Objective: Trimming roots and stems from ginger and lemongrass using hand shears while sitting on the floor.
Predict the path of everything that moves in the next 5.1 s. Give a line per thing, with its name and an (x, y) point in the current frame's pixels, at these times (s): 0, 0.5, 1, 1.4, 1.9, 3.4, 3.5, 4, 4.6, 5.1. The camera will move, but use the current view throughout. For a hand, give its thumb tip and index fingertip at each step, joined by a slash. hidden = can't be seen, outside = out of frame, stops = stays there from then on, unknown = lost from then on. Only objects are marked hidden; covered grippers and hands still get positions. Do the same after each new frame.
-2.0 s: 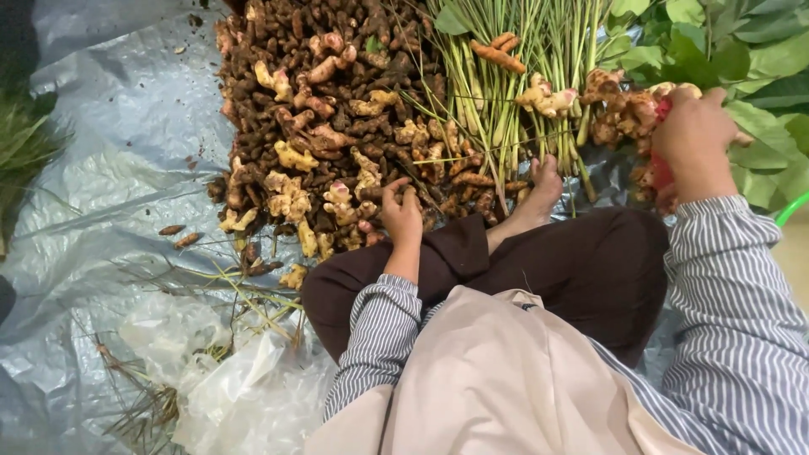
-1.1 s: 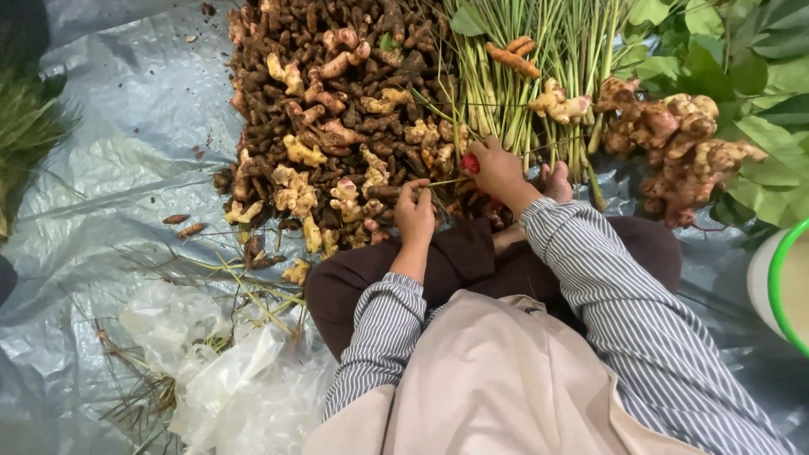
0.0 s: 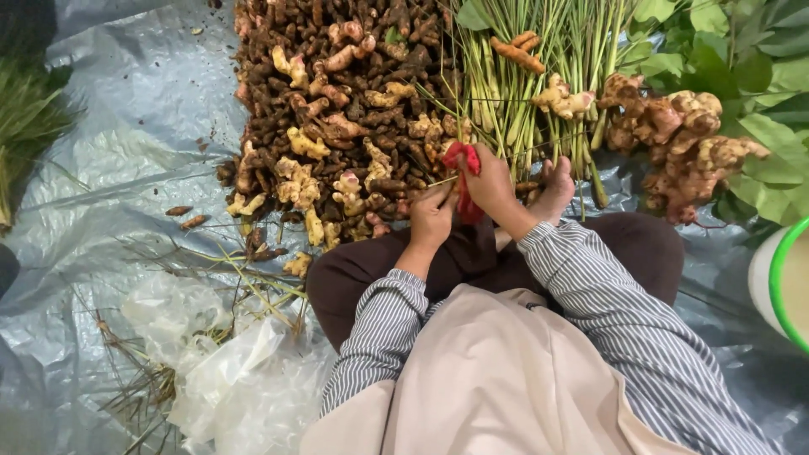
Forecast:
red cloth: (465, 177) (464, 182) (482, 166) (482, 172) (444, 175) (478, 171) (482, 165) (460, 195) (458, 181) (468, 177)
branched orange turmeric root: (450, 187) (449, 179) (463, 179) (458, 176) hidden (445, 185) (439, 186) (436, 197) (426, 174) (443, 190)
left hand: (458, 192)/(458, 177) (443, 185)/(456, 191) (454, 187)/(457, 177) (450, 185)/(444, 168) (433, 178)/(442, 177) (432, 178)/(446, 170) (418, 174)/(434, 166) (428, 184)/(431, 167) (431, 179)/(438, 185) (441, 186)/(445, 201)
right hand: (455, 159)/(466, 161) (453, 165)/(455, 154) (487, 126)/(482, 152) (487, 130)/(478, 161) (437, 179)/(433, 153) (488, 132)/(481, 138) (497, 124)/(486, 131) (445, 166)/(455, 182) (456, 164)/(450, 149) (469, 145)/(465, 155)

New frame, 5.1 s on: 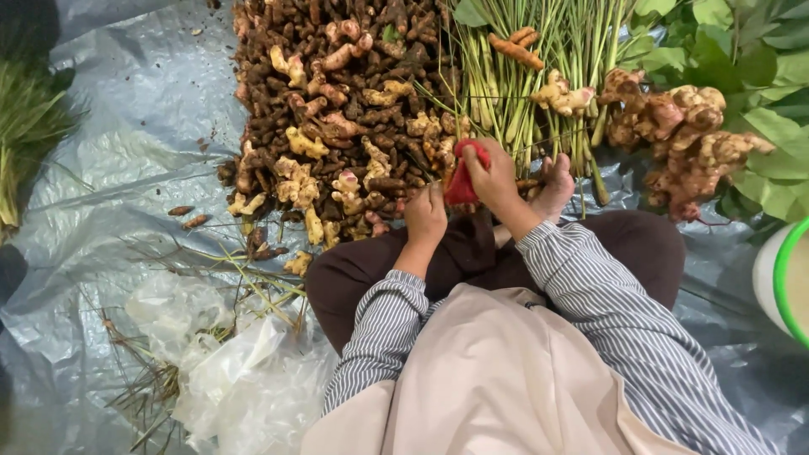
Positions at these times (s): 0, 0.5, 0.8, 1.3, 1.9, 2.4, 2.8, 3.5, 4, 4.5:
red cloth: (464, 174) (473, 212) (459, 215) (489, 183) (550, 87) (449, 150) (467, 145) (453, 165) (454, 184) (463, 183)
branched orange turmeric root: (439, 188) (458, 206) (454, 192) (448, 165) (536, 38) stops
slender brown turmeric root: hidden hidden hidden hidden hidden hidden (439, 158) (441, 177) (430, 167) (441, 169)
left hand: (436, 184)/(442, 199) (444, 190)/(441, 213) (429, 185)/(429, 198) (429, 171)/(428, 158) (422, 173)/(417, 160) (420, 175)/(418, 163) (427, 170)/(424, 159) (446, 178)/(452, 182) (425, 174)/(417, 164) (446, 183)/(453, 180)
right hand: (463, 142)/(460, 152) (450, 161)/(455, 186) (438, 189)/(432, 184) (464, 161)/(467, 159) (541, 58)/(551, 44) (458, 160)/(442, 133) (456, 169)/(464, 131) (450, 172)/(454, 158) (455, 169)/(450, 190) (469, 157)/(462, 157)

